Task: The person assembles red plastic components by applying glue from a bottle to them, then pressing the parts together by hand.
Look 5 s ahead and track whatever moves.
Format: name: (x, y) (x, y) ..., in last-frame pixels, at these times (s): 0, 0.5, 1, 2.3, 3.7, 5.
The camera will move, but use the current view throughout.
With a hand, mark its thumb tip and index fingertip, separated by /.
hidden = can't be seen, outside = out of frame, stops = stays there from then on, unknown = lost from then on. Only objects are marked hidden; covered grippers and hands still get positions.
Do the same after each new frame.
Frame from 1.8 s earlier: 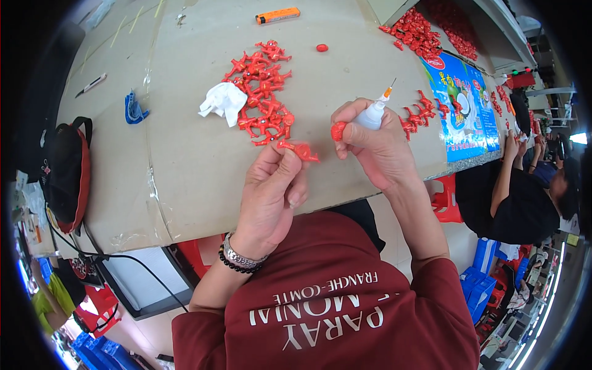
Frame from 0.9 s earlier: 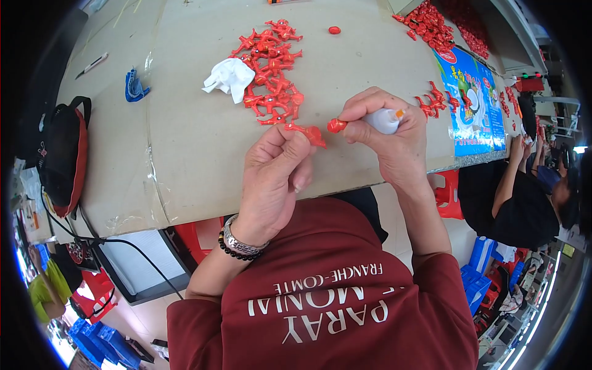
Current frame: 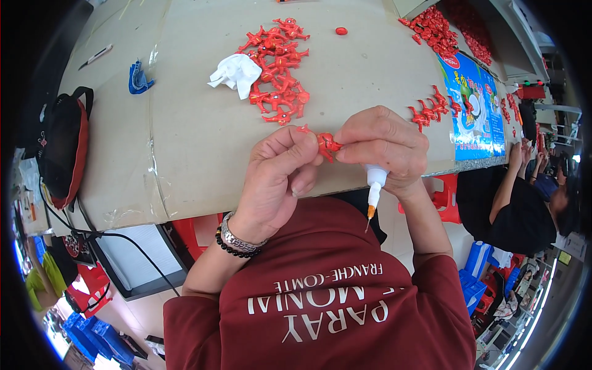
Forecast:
white glue bottle with orange tip: (376, 176) (384, 142) (372, 152) (374, 142) (374, 152) (369, 156)
red plastic figure body: (322, 144) (322, 137) (316, 139) (316, 130) (324, 144) (323, 141)
small red plastic figure head: (334, 144) (336, 138) (330, 142) (332, 131) (335, 146) (335, 146)
left hand: (308, 135)/(311, 147) (311, 136)/(311, 143) (313, 142)/(314, 148) (315, 136)/(318, 132) (320, 149)/(317, 150) (323, 147)/(319, 149)
right hand: (342, 162)/(343, 151) (343, 139)/(345, 125) (331, 147)/(337, 138) (332, 136)/(339, 126) (334, 150)/(342, 141) (333, 151)/(339, 141)

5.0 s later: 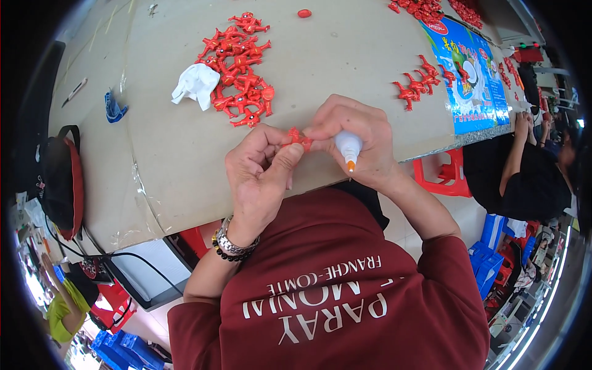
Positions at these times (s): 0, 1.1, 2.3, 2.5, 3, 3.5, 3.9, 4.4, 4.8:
white glue bottle with orange tip: (349, 145) (411, 98) (392, 92) (369, 110) (337, 126) (331, 129) stops
red plastic figure body: (295, 138) (369, 91) (382, 84) stops
small red plastic figure head: (306, 142) (380, 91) hidden hidden (389, 85) stops
red plastic figure body: hidden hidden (250, 47) (259, 110) (266, 130) (263, 130) (266, 130) stops
left hand: (297, 143)/(293, 146) (257, 89)/(245, 80) (241, 47)/(246, 51) (240, 107)/(261, 98) (247, 127)/(266, 123) (244, 128)/(265, 124) (246, 128)/(267, 125) stops
right hand: (310, 145)/(312, 135) (383, 95)/(383, 90) (375, 102)/(384, 76) (353, 123)/(374, 94) (340, 136)/(351, 117) (340, 133)/(344, 120) (339, 133)/(343, 120) (343, 131)/(345, 118) (346, 130)/(346, 116)

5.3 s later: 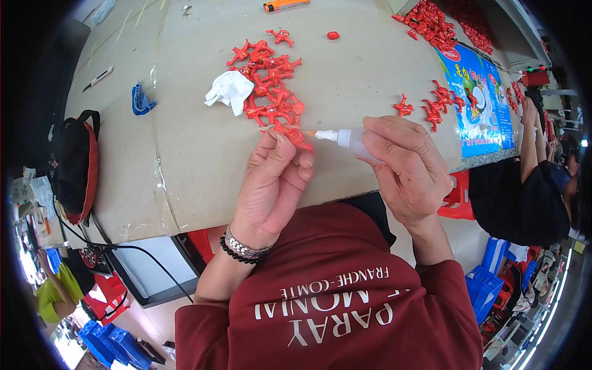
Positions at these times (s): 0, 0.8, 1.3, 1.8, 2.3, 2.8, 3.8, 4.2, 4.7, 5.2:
white glue bottle with orange tip: (357, 143) (357, 147) (355, 150) (355, 150) (353, 151) (359, 148) (358, 43) (367, 117) (373, 139) (379, 161)
red plastic figure body: (293, 136) (288, 136) (286, 136) (290, 139) (296, 144) (294, 140) (293, 143) (299, 142) (295, 137) (308, 145)
small red plastic figure head: (333, 35) (333, 35) (333, 35) (333, 35) (333, 35) (333, 35) (339, 48) (342, 105) (346, 123) (321, 148)
left hand: (279, 135)/(294, 131) (279, 136)/(285, 125) (276, 136)/(282, 122) (270, 130)/(290, 132) (279, 135)/(299, 141) (278, 130)/(294, 139) (278, 134)/(298, 140) (281, 136)/(300, 137) (285, 140)/(293, 137) (302, 148)/(303, 144)

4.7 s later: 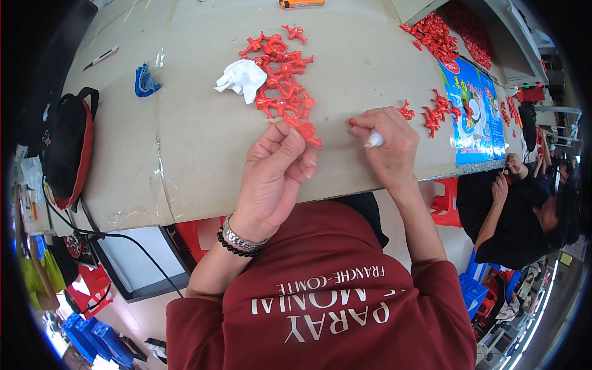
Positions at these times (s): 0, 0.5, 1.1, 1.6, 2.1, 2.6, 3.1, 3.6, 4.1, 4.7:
white glue bottle with orange tip: (375, 140) (385, 158) (375, 164) (371, 165) (370, 149) (370, 156) (367, 164) (367, 160) (381, 165) (378, 158)
red plastic figure body: (304, 130) (317, 139) (315, 141) (316, 143) (315, 141) (317, 140) (318, 146) (317, 141) (327, 144) (325, 150)
small red plastic figure head: (352, 122) (332, 141) (324, 144) (324, 146) (328, 143) (331, 142) (333, 148) (331, 144) (344, 141) (340, 149)
left hand: (294, 132)/(302, 130) (310, 141)/(311, 138) (307, 143)/(308, 143) (312, 146)/(309, 149) (308, 140)/(310, 144) (315, 141)/(312, 148) (317, 149)/(310, 155) (317, 147)/(310, 151) (321, 144)/(326, 132) (316, 153)/(313, 135)
right hand: (360, 133)/(360, 122) (335, 153)/(349, 142) (336, 155)/(342, 145) (335, 153)/(341, 147) (330, 147)/(337, 134) (329, 152)/(339, 144) (326, 161)/(341, 151) (328, 156)/(342, 146) (343, 145)/(352, 140) (335, 157)/(345, 141)

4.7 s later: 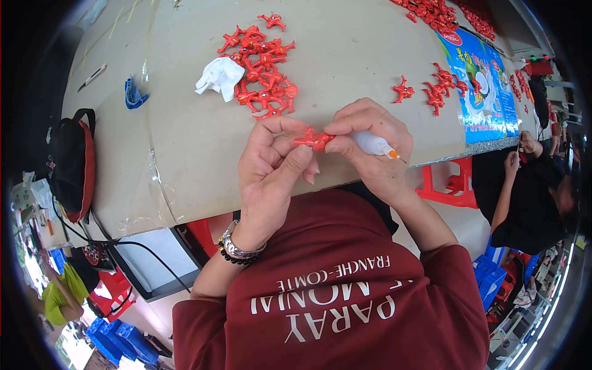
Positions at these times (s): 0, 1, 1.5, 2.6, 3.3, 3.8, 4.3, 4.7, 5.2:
white glue bottle with orange tip: (372, 143) (367, 141) (371, 134) (434, 110) (438, 118) (433, 123) stops
red plastic figure body: (313, 140) (316, 138) (319, 134) (398, 102) (410, 87) stops
small red plastic figure head: (327, 138) (325, 140) (329, 136) (409, 99) hidden hidden hidden hidden hidden
left hand: (303, 144)/(299, 125) (313, 141)/(310, 144) (315, 140)/(313, 140) outside/(280, 338) outside (151, 215)/(210, 234) (137, 133)/(180, 159) (167, 116)/(189, 135) (198, 126)/(183, 135)
right hand: (324, 146)/(333, 128) (324, 142)/(335, 135) (328, 138)/(338, 133) (409, 99)/(410, 100) (406, 102)/(410, 97) (397, 110)/(402, 106) stops

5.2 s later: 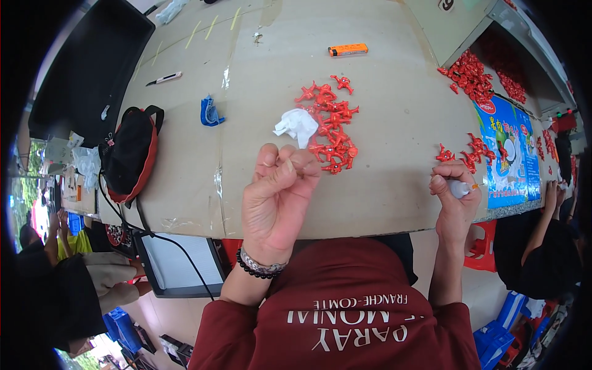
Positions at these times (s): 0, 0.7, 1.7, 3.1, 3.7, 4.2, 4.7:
white glue bottle with orange tip: (459, 189) (461, 190) (524, 133) (293, 92) (317, 86) (261, 116) (294, 99)
crumpled white tissue: (297, 126) (237, 122) (233, 117) stops
left hand: (285, 166)/(266, 168) (228, 126)/(234, 104) (432, 155)/(445, 141) (305, 98)/(302, 95) (326, 103)/(325, 86) (276, 138)/(281, 143) (301, 103)/(310, 109)
right hand: (432, 175)/(437, 173) (438, 180)/(443, 176) (515, 118)/(514, 117) (490, 49)/(506, 52) (493, 45)/(502, 44) (494, 49)/(498, 45) (500, 50)/(505, 49)

